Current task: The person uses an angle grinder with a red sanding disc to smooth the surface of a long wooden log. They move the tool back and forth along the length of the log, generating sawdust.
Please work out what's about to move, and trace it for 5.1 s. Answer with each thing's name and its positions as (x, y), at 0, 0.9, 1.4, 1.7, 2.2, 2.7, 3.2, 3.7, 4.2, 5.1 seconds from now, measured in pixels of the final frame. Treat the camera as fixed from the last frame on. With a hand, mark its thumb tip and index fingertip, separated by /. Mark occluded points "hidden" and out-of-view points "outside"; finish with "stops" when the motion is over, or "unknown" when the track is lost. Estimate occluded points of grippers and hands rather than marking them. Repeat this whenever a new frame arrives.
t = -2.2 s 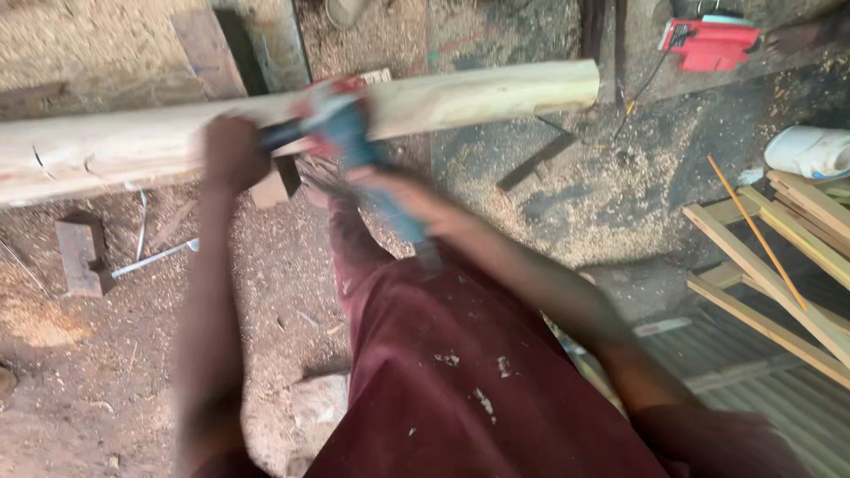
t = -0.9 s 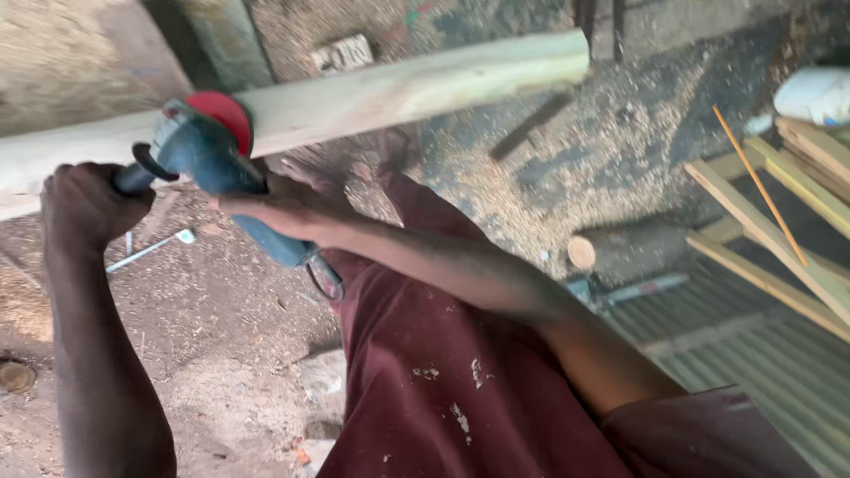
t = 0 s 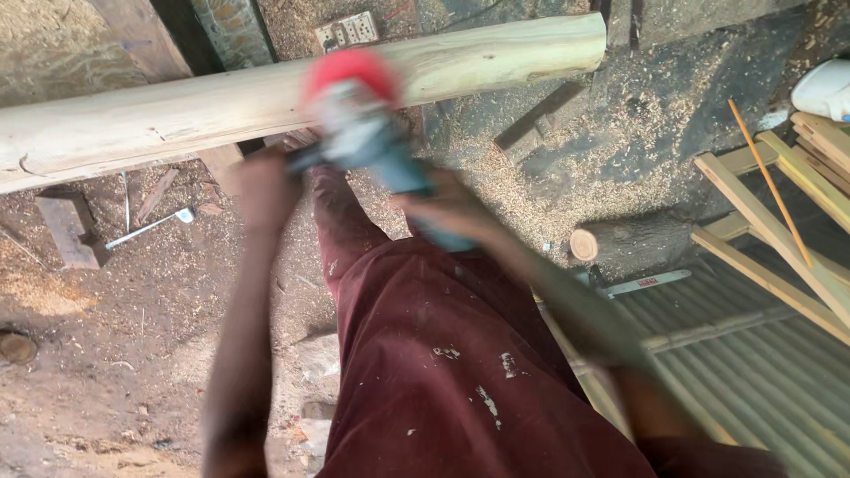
blue angle grinder with red disc: (375, 143) (475, 130) (372, 136) (637, 99) (244, 142) (562, 80) (469, 103) (384, 105) (603, 93) (667, 91)
left hand: (299, 168)/(297, 157) (377, 148)/(376, 147) (298, 161)/(297, 149) (555, 100)/(539, 88) (176, 163)/(158, 170) (443, 78)/(449, 61) (357, 104)/(359, 96) (281, 108)/(273, 102) (473, 60)/(485, 47) (538, 50)/(543, 26)
right hand: (396, 208)/(394, 180) (481, 191)/(473, 180) (386, 197)/(385, 176) (627, 154)/(619, 149) (264, 198)/(279, 190) (567, 128)/(559, 135) (473, 154)/(464, 156) (399, 152)/(391, 154) (618, 128)/(595, 132) (682, 114)/(652, 117)

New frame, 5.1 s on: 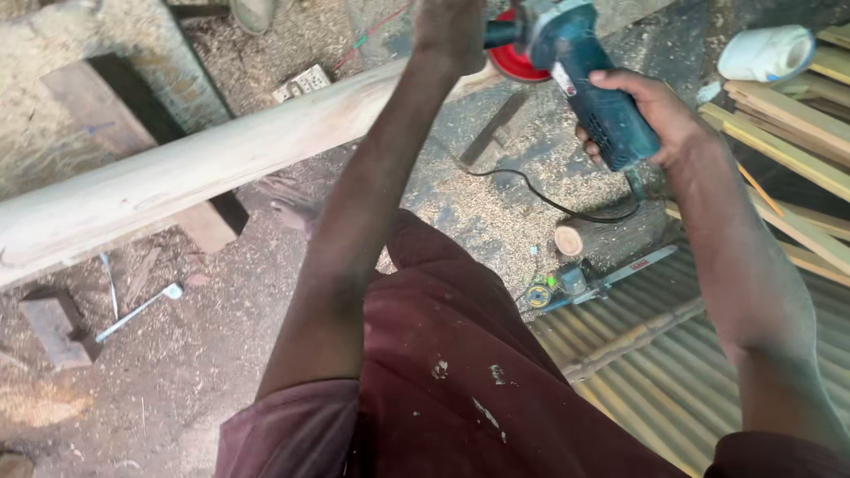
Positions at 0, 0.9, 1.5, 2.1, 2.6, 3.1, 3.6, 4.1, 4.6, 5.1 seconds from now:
blue angle grinder with red disc: (580, 66) (441, 123) (287, 189) (556, 94) (282, 185) (512, 109) (388, 135) (370, 148) (506, 118) (183, 207)
left hand: (460, 53)/(460, 30) (350, 154)/(351, 151) (230, 218)/(232, 216) (463, 101)/(465, 93) (231, 211)/(227, 217) (422, 128)/(418, 121) (300, 163)/(301, 151) (291, 175)/(287, 158) (408, 136)/(406, 126) (137, 234)/(129, 241)
right hand: (587, 83)/(569, 92) (457, 187)/(455, 169) (312, 241)/(309, 214) (547, 151)/(547, 138) (317, 236)/(307, 202) (514, 164)/(527, 129) (402, 188)/(401, 176) (374, 196)/(372, 175) (505, 167)/(505, 160) (203, 248)/(237, 241)

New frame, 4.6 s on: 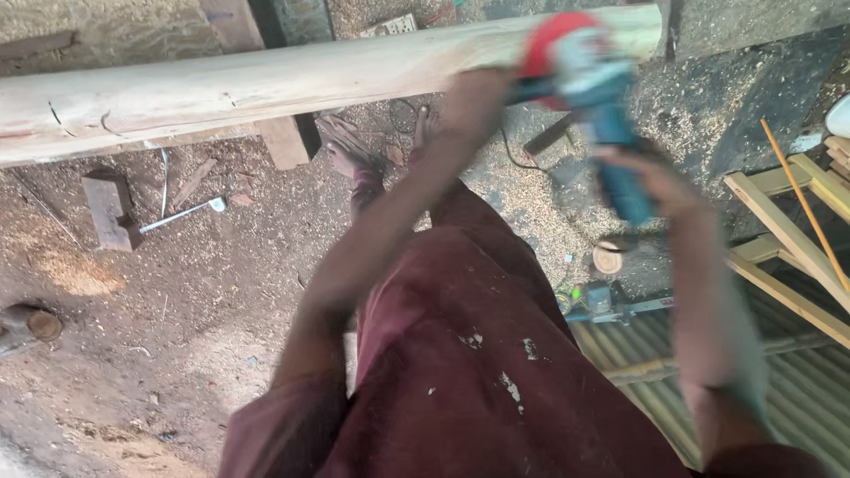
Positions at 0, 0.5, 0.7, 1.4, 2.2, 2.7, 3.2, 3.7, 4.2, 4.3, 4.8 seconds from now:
blue angle grinder with red disc: (600, 104) (257, 128) (459, 83) (388, 109) (692, 94) (310, 106) (687, 97) (388, 134) (652, 99) (701, 109) (400, 143)
left hand: (488, 105)/(487, 94) (203, 147)/(194, 153) (361, 105)/(343, 93) (296, 127)/(286, 128) (576, 57)/(583, 46) (221, 119)/(201, 110) (555, 55)/(559, 38) (313, 145)/(305, 149) (539, 84)/(543, 80) (594, 71)/(598, 67) (343, 151)/(342, 153)
right hand: (592, 153)/(587, 148) (277, 170)/(305, 173) (479, 118)/(469, 122) (412, 159)/(406, 154) (698, 120)/(672, 129) (337, 135)/(342, 143) (689, 120)/(665, 127) (422, 195)/(426, 147) (643, 154)/(646, 135) (678, 151)/(674, 141) (448, 203)/(450, 168)

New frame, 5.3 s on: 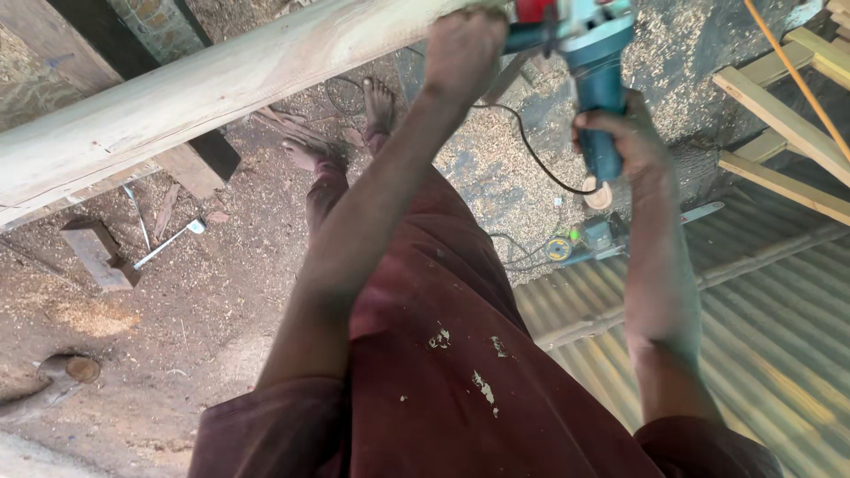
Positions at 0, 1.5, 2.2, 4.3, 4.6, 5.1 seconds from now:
blue angle grinder with red disc: (594, 60) (476, 95) (255, 159) (90, 201) (335, 130) (170, 175)
left hand: (475, 43)/(479, 35) (375, 100)/(372, 99) (192, 193)/(196, 197) (60, 230)/(56, 229) (278, 142)/(286, 141) (98, 185)/(97, 198)
right hand: (574, 121)/(588, 93) (487, 154)/(489, 146) (286, 214)/(295, 198) (11, 279)/(72, 248) (340, 197)/(369, 180) (142, 222)/(194, 213)

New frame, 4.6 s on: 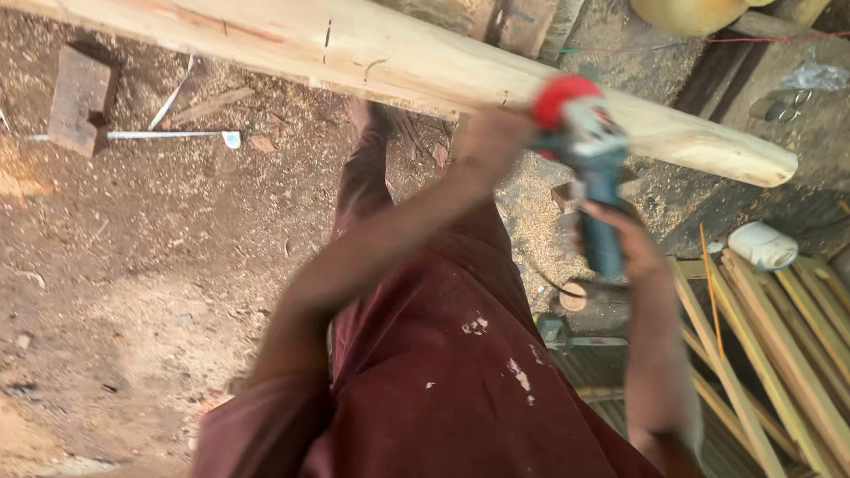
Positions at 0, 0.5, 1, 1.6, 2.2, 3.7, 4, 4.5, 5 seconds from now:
blue angle grinder with red disc: (594, 162) (434, 102) (637, 148) (481, 125) (659, 202) (670, 211) (421, 124) (637, 191) (613, 185)
left hand: (511, 136)/(513, 139) (318, 51)/(306, 61) (567, 111)/(571, 87) (360, 74)/(352, 71) (568, 166)/(571, 161) (597, 174)/(597, 174) (326, 114)/(316, 115) (555, 152)/(556, 153) (545, 168)/(549, 160)
right hand: (582, 205)/(576, 204) (466, 132)/(439, 143) (661, 160)/(633, 178) (519, 161)/(486, 159) (675, 239)/(651, 239) (665, 245)/(648, 237) (473, 191)/(459, 178) (652, 233)/(623, 226) (602, 240)/(595, 223)

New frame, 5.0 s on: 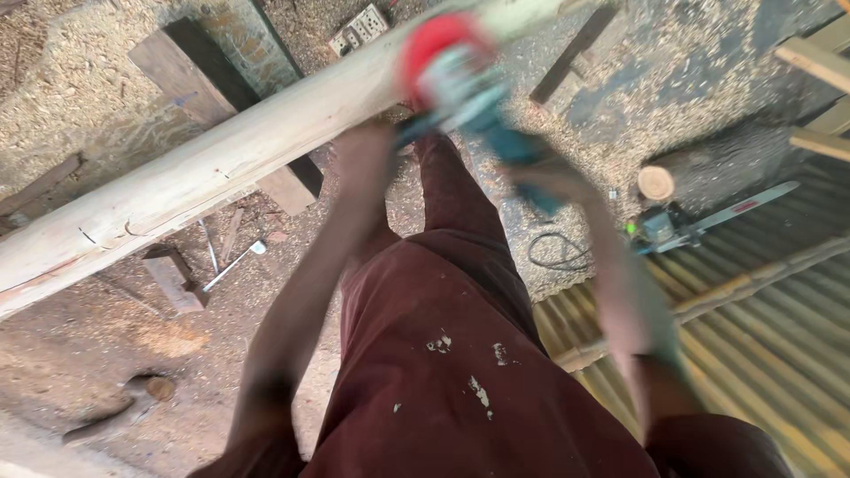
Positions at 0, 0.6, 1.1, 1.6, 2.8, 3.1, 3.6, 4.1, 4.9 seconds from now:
blue angle grinder with red disc: (478, 109) (507, 116) (534, 136) (314, 182) (753, 159) (729, 214) (633, 160) (252, 200) (187, 234)
long pale wooden log: (279, 130) (279, 130) (279, 130) (279, 130) (324, 112) (317, 106) (284, 144) (267, 139) (267, 139)
left hand: (392, 151)/(389, 143) (414, 149)/(412, 137) (430, 152)/(429, 149) (252, 204)/(235, 205) (146, 222)/(158, 196) (174, 193)/(190, 168) (162, 188)/(194, 209) (185, 305)/(138, 285) (181, 262)/(190, 267)
right hand: (495, 181)/(497, 157) (523, 177)/(525, 143) (540, 193)/(540, 159) (340, 228)/(346, 216) (715, 225)/(705, 197) (715, 266)/(708, 233) (591, 255)/(603, 219) (306, 255)/(307, 229) (201, 280)/(206, 259)

